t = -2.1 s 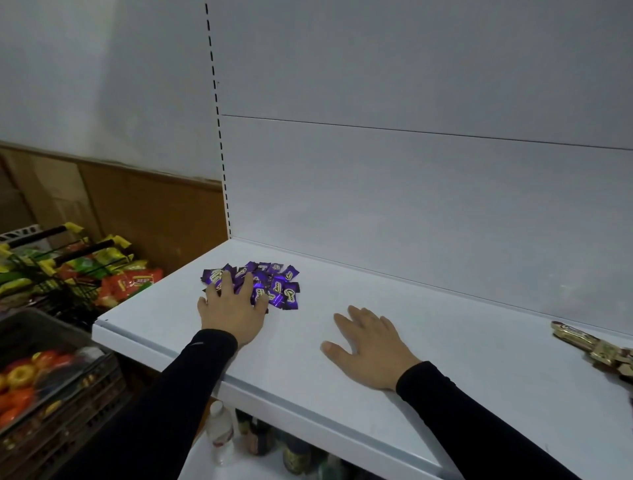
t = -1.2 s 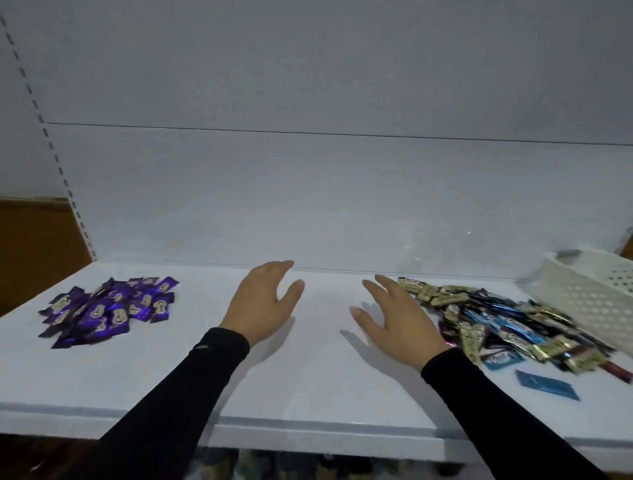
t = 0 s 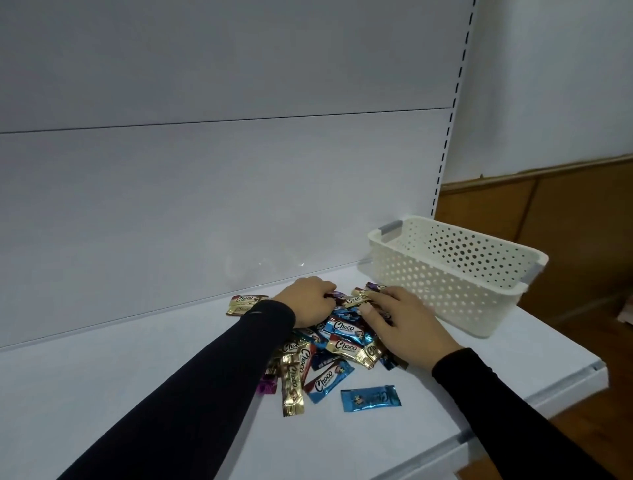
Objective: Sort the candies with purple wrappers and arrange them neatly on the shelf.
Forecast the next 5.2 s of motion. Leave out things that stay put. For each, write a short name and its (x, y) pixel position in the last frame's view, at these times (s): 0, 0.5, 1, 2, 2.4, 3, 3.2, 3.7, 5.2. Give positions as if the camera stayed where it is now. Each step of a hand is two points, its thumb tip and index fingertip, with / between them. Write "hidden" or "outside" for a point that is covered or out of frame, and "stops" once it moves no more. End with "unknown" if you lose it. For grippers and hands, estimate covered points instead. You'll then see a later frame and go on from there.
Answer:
purple wrapped candies: hidden (310, 296) (305, 273) (313, 273) (301, 271) (257, 280) (237, 281) (1, 357) outside
purple wrapped candy: (337, 295) (337, 295) (337, 295) (337, 295) (337, 295) (324, 268) (313, 263) (88, 350) hidden
left hand: (332, 298)/(332, 299) (317, 295)/(321, 287) (304, 274)/(305, 280) (324, 279)/(321, 276) (303, 279)/(295, 279) (253, 286)/(252, 288) (233, 287)/(234, 287) outside outside
right hand: (361, 307)/(363, 294) (343, 311)/(347, 297) (370, 285)/(372, 300) (328, 268)/(328, 265) (336, 272)/(339, 274) (323, 267)/(332, 267) (313, 259)/(320, 257) (114, 345)/(114, 340) outside

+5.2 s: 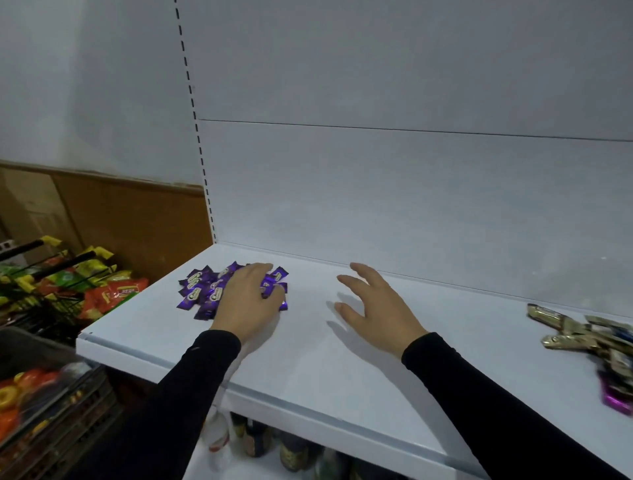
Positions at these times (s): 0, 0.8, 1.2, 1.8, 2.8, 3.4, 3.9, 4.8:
bunch of gold wrapped candies: outside outside outside outside (577, 374) (571, 363) (611, 388) (577, 360)
left hand: (278, 286)/(271, 266) (619, 389)/(590, 350) outside (630, 387)/(630, 383) (584, 366)/(578, 361) (562, 373)/(573, 361) (615, 387)/(604, 374) (564, 363)/(565, 347)
right hand: (338, 301)/(339, 275) outside outside outside (632, 364)/(615, 365) outside outside/(626, 374) (608, 353)/(608, 355)

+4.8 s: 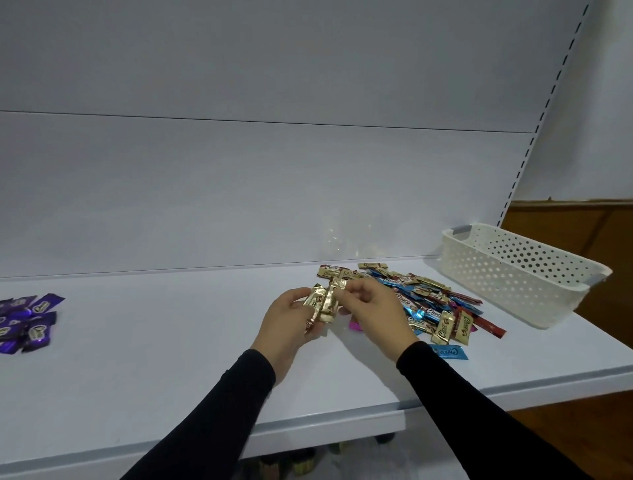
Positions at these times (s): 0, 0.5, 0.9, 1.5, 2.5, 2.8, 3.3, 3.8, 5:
bunch of gold wrapped candies: (322, 303) (207, 303) (142, 311) (129, 315) stops
bunch of gold and red wrapped candies: hidden hidden hidden hidden (336, 284) (313, 276) (298, 298) (297, 284) (291, 287)
left hand: (315, 308)/(318, 295) (212, 306)/(212, 291) (134, 328)/(146, 305) (215, 303)/(215, 282) (328, 284)/(332, 288) (305, 288)/(312, 283) (300, 287)/(308, 294) (299, 286)/(299, 277) (286, 281)/(292, 278)
right hand: (336, 291)/(339, 292) (244, 301)/(248, 307) (183, 335)/(199, 312) (278, 308)/(284, 287) (364, 277)/(369, 286) (355, 269)/(354, 279) (327, 278)/(319, 282) (337, 266)/(337, 268) (300, 269)/(300, 262)

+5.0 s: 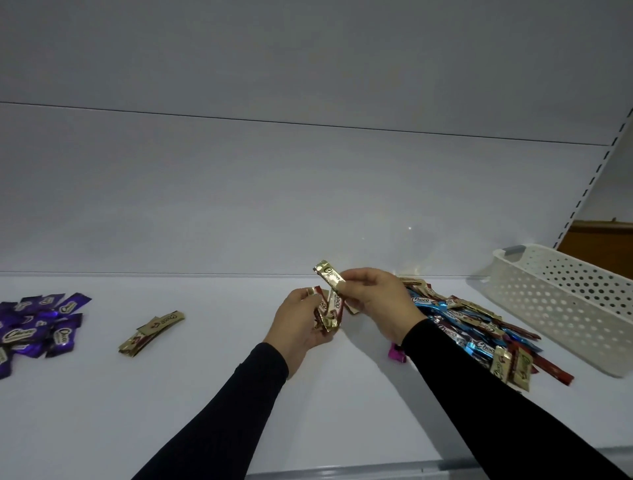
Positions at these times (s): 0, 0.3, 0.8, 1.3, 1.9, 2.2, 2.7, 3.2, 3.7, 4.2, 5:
bunch of gold and red wrapped candies: (328, 310) (277, 323) (169, 318) (189, 318) (171, 325) stops
gold and red wrapped candy: hidden hidden (345, 302) (345, 302) (345, 302) (354, 305) (324, 296) (291, 287) (155, 315) hidden hidden
gold and red wrapped candy: (367, 285) (367, 285) (367, 285) (367, 285) (367, 285) (364, 283) (352, 280) (327, 301) (208, 334) (209, 340) (209, 340)
left hand: (320, 299)/(326, 295) (285, 299)/(291, 301) (164, 326)/(170, 312) (188, 322)/(181, 287) (326, 308)/(312, 277) (350, 304)/(339, 308) (330, 300)/(324, 308) (290, 286)/(295, 286) (158, 317)/(159, 308) (204, 314)/(204, 303) (471, 362)/(460, 336)
right hand: (336, 287)/(337, 279) (287, 312)/(290, 297) (213, 335)/(226, 317) (231, 336)/(247, 318) (356, 284)/(364, 270) (368, 282)/(370, 289) (355, 286)/(352, 285) (331, 307)/(327, 309) (223, 337)/(219, 338) (266, 328)/(269, 316) (508, 360)/(513, 340)

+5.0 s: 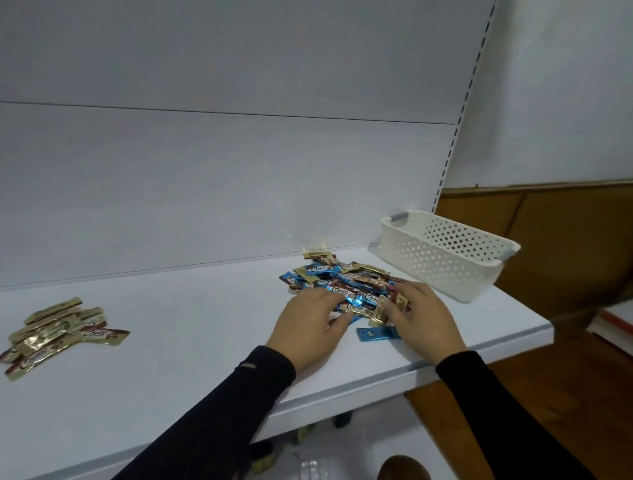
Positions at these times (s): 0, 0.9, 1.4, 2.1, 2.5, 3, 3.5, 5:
handful of gold wrapped candies: hidden (364, 290) (343, 295) (316, 301) (315, 298) (268, 295) (268, 296) (249, 300)
left hand: (350, 308)/(346, 290) (371, 295)/(374, 288) (349, 298)/(352, 295) (324, 307)/(324, 292) (319, 287)/(321, 291) (263, 288)/(268, 289) (261, 289)/(267, 289) (241, 288)/(243, 294)
right hand: (385, 303)/(391, 287) (402, 294)/(410, 280) (367, 293)/(364, 296) (367, 296)/(373, 316) (326, 298)/(323, 304) (302, 272)/(311, 271) (314, 267)/(319, 285) (293, 280)/(301, 286)

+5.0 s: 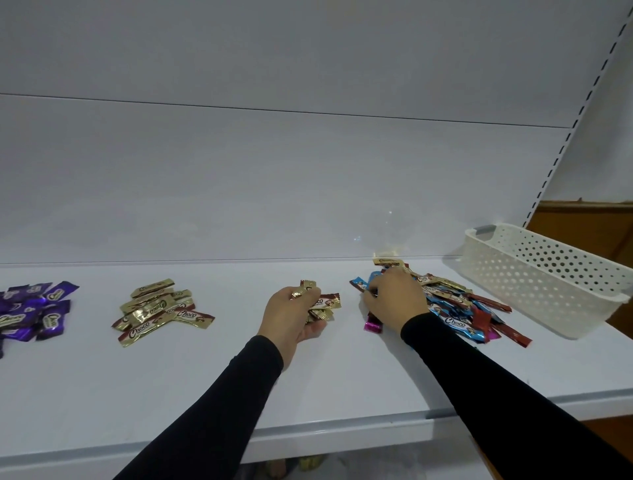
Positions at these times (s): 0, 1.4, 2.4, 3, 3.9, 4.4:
handful of gold wrapped candies: (316, 301) (187, 291) (155, 313) stops
gold and red wrapped candy: hidden hidden hidden hidden (422, 269) (407, 244)
gold and red wrapped candy: hidden hidden hidden hidden (442, 278) (440, 261)
left hand: (318, 290)/(317, 295) (181, 300)/(178, 287) (242, 295)/(227, 270) (394, 291)/(385, 271) (420, 274)/(414, 278) (404, 251)/(407, 250)
right hand: (367, 287)/(373, 293) (221, 301)/(221, 301) (280, 298)/(287, 272) (435, 287)/(439, 276) (447, 284)/(448, 277) (446, 268)/(448, 263)

